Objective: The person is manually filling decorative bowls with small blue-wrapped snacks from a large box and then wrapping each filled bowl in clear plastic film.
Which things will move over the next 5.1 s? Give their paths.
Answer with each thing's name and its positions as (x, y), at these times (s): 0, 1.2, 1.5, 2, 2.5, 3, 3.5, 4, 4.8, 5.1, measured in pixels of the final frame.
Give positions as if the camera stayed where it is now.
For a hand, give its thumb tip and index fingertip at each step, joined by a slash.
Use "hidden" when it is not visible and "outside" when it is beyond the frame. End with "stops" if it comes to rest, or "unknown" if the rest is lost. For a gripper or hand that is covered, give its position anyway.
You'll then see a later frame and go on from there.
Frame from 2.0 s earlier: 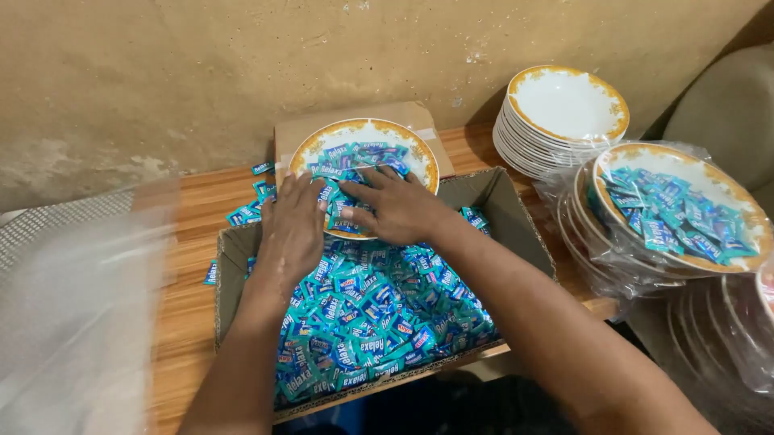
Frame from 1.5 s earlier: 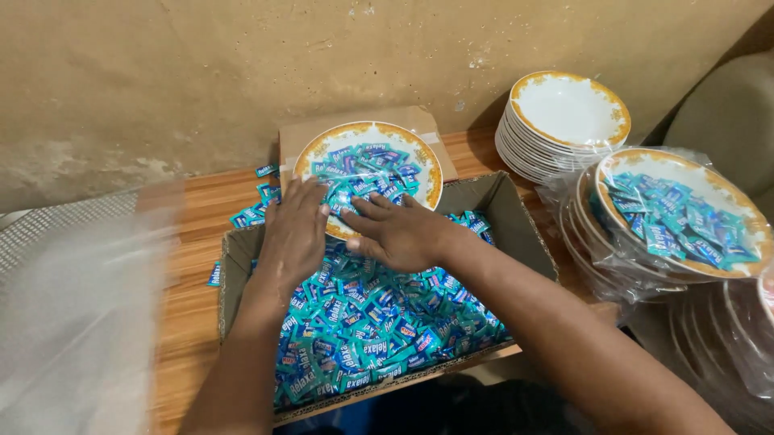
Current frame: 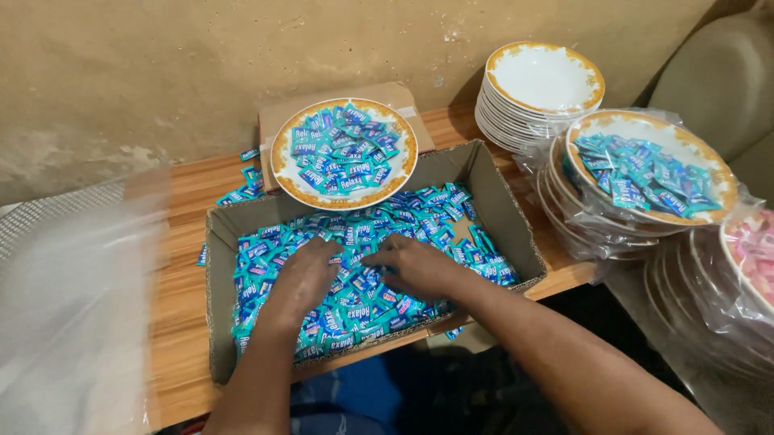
blue-wrapped candy: hidden hidden hidden hidden hidden (380, 246) (383, 189) hidden hidden hidden
blue-wrapped candy: hidden hidden hidden hidden hidden (287, 234) (322, 193) hidden hidden hidden
blue-wrapped candy: hidden hidden hidden hidden hidden hidden hidden hidden (402, 247) (393, 190)
blue-wrapped candy: hidden hidden hidden hidden hidden hidden hidden hidden (353, 263) (309, 204)
left hand: (334, 266)/(342, 249) (313, 201)/(314, 200) (323, 203)/(328, 196) (334, 274)/(338, 264) (331, 266)/(338, 258) (300, 231)/(300, 227) (306, 197)/(311, 193) (313, 220)/(314, 214) (347, 262)/(349, 258) (297, 210)/(299, 209)
right hand: (384, 278)/(362, 261) (399, 200)/(399, 199) (412, 190)/(407, 187) (412, 250)/(400, 241) (392, 281)/(383, 266) (388, 240)/(385, 241) (408, 191)/(401, 165) (408, 248)/(403, 245) (409, 238)/(406, 236) (406, 194)/(404, 184)

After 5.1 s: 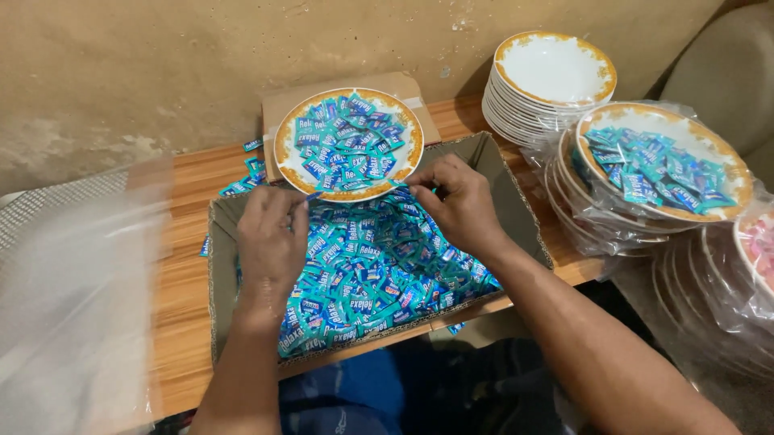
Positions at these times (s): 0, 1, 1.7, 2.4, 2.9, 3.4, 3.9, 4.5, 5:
blue-wrapped candy: hidden hidden hidden hidden hidden hidden (331, 250) (328, 214) (321, 202)
left hand: (300, 203)/(303, 202) (331, 281)/(332, 257) (317, 230)/(314, 225) (313, 208)/(311, 203) (336, 287)/(343, 267) (337, 263)/(343, 249) (334, 252)/(345, 244) (313, 222)/(320, 202) (308, 209)/(317, 199)
right hand: (411, 188)/(409, 178) (420, 266)/(410, 253) (408, 223)/(406, 219) (415, 218)/(407, 210) (407, 278)/(395, 262) (403, 273)/(399, 268) (413, 222)/(411, 227) (417, 272)/(408, 263) (406, 232)/(399, 224)

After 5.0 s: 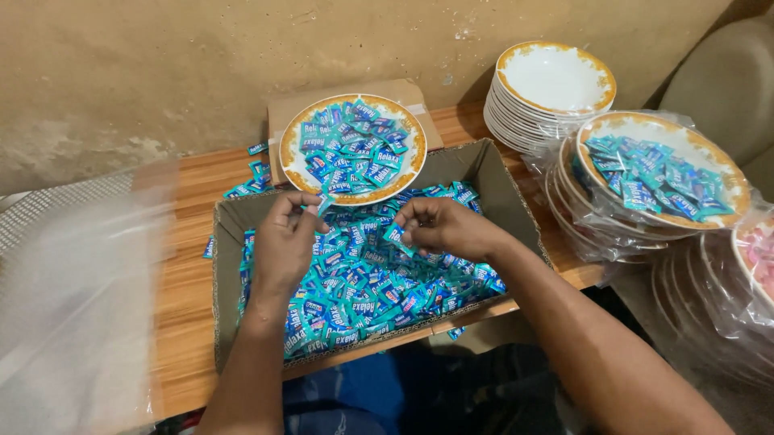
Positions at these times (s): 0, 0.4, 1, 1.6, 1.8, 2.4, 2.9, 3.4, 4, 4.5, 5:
blue-wrapped candy: hidden hidden hidden (398, 229) (398, 228) (393, 198) hidden hidden hidden hidden hidden
blue-wrapped candy: hidden hidden hidden hidden hidden hidden hidden (408, 263) (403, 241) (392, 231) hidden
blue-wrapped candy: hidden hidden hidden hidden hidden hidden hidden hidden (333, 239) (321, 215) hidden
left hand: (311, 211)/(320, 201) (325, 209)/(326, 184) (340, 274)/(347, 246) (322, 258)/(329, 251) (333, 280)/(339, 258) (329, 209)/(333, 190) (343, 275)/(349, 257) (344, 280)/(349, 267) (330, 245)/(330, 237) (324, 221)/(312, 226) (332, 192)/(317, 190)
right hand: (407, 235)/(401, 227) (411, 210)/(405, 194) (404, 276)/(393, 261) (413, 228)/(409, 228) (413, 227)/(410, 227) (407, 206)/(400, 196) (418, 268)/(408, 257) (411, 258)/(410, 256) (408, 232)/(407, 227) (404, 220)/(404, 214) (426, 180)/(417, 177)

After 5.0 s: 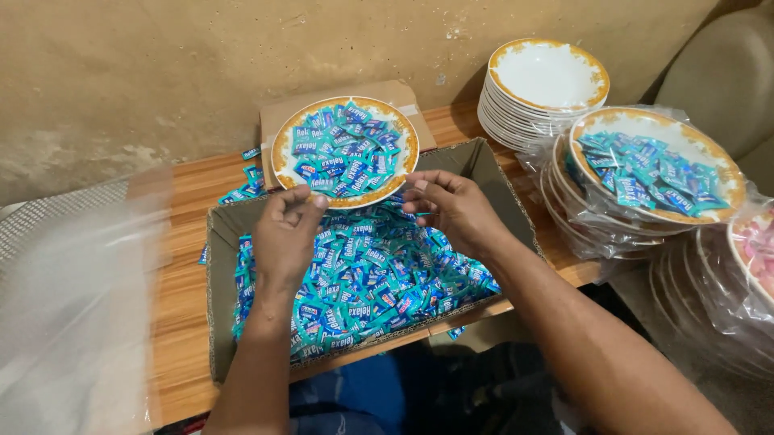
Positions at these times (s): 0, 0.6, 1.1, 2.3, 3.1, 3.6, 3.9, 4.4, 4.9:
blue-wrapped candy: hidden hidden hidden hidden (407, 252) (401, 228) (396, 230) (385, 221) hidden
blue-wrapped candy: hidden hidden hidden hidden (350, 268) (323, 246) (325, 232) (340, 215) hidden
left hand: (323, 196)/(309, 195) (355, 277)/(359, 262) (347, 263)/(348, 259) (299, 214)/(297, 193) (348, 280)/(351, 260) (328, 249)/(319, 250) (327, 248)/(321, 237) (331, 222)/(332, 205) (315, 236)/(322, 235)
right hand: (417, 182)/(409, 179) (398, 283)/(390, 267) (395, 254)/(392, 255) (414, 204)/(411, 195) (417, 265)/(406, 242) (408, 232)/(407, 232) (403, 230)/(399, 231) (392, 223)/(392, 224) (416, 233)/(411, 234)

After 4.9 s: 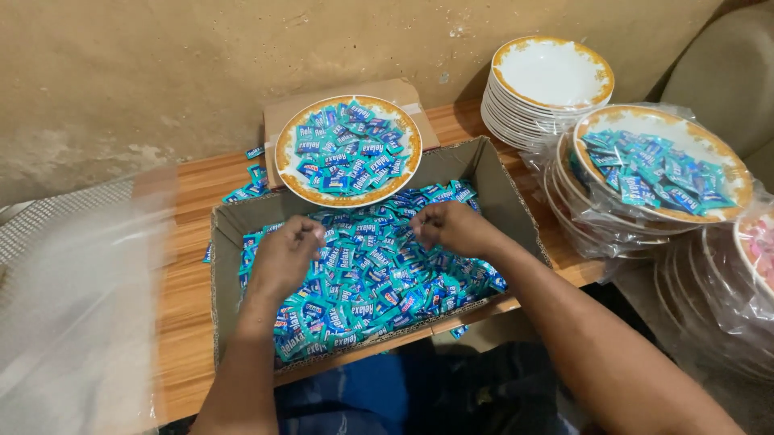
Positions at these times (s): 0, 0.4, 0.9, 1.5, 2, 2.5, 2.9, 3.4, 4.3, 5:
blue-wrapped candy: hidden hidden hidden hidden hidden hidden (396, 242) (393, 206) hidden hidden
blue-wrapped candy: hidden hidden hidden hidden hidden hidden (350, 267) (340, 193) hidden hidden
blue-wrapped candy: hidden hidden hidden hidden hidden hidden hidden hidden (337, 286) (335, 239)
left hand: (318, 232)/(324, 232) (344, 272)/(347, 248) (338, 274)/(346, 260) (328, 222)/(331, 184) (320, 257)/(326, 253) (340, 281)/(338, 260) (347, 270)/(348, 257) (331, 213)/(331, 188) (328, 292)/(332, 277) (327, 240)/(331, 234)
right hand: (418, 230)/(413, 231) (416, 270)/(402, 253) (413, 246)/(410, 248) (405, 202)/(392, 188) (421, 250)/(416, 244) (403, 265)/(399, 263) (409, 235)/(403, 234) (406, 201)/(407, 197) (404, 275)/(400, 268) (402, 229)/(397, 212)

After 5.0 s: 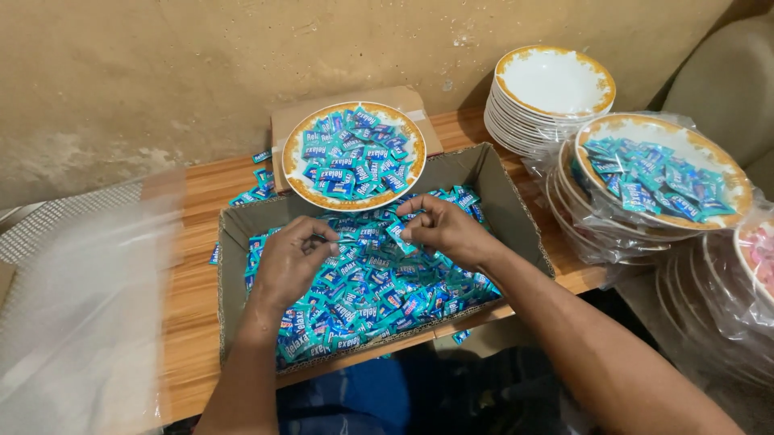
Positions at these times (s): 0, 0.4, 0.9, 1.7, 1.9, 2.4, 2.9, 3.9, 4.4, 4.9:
blue-wrapped candy: (340, 244) (336, 205) hidden hidden hidden hidden hidden hidden hidden hidden
blue-wrapped candy: (400, 236) (395, 213) hidden hidden hidden hidden hidden hidden hidden hidden
left hand: (332, 245)/(336, 238) (323, 212)/(327, 207) (331, 197)/(330, 187) (323, 182)/(320, 166) (330, 191)/(327, 177) (337, 265)/(332, 272) (345, 300)/(349, 282) (335, 234)/(327, 228) (333, 216)/(343, 191) (344, 290)/(348, 282)
right hand: (405, 234)/(400, 218) (404, 209)/(398, 196) (374, 223)/(372, 188) (335, 204)/(340, 184) (340, 188)/(341, 176) (417, 256)/(409, 257) (415, 280)/(410, 265) (407, 210)/(406, 205) (412, 211)/(404, 205) (396, 268)/(383, 254)

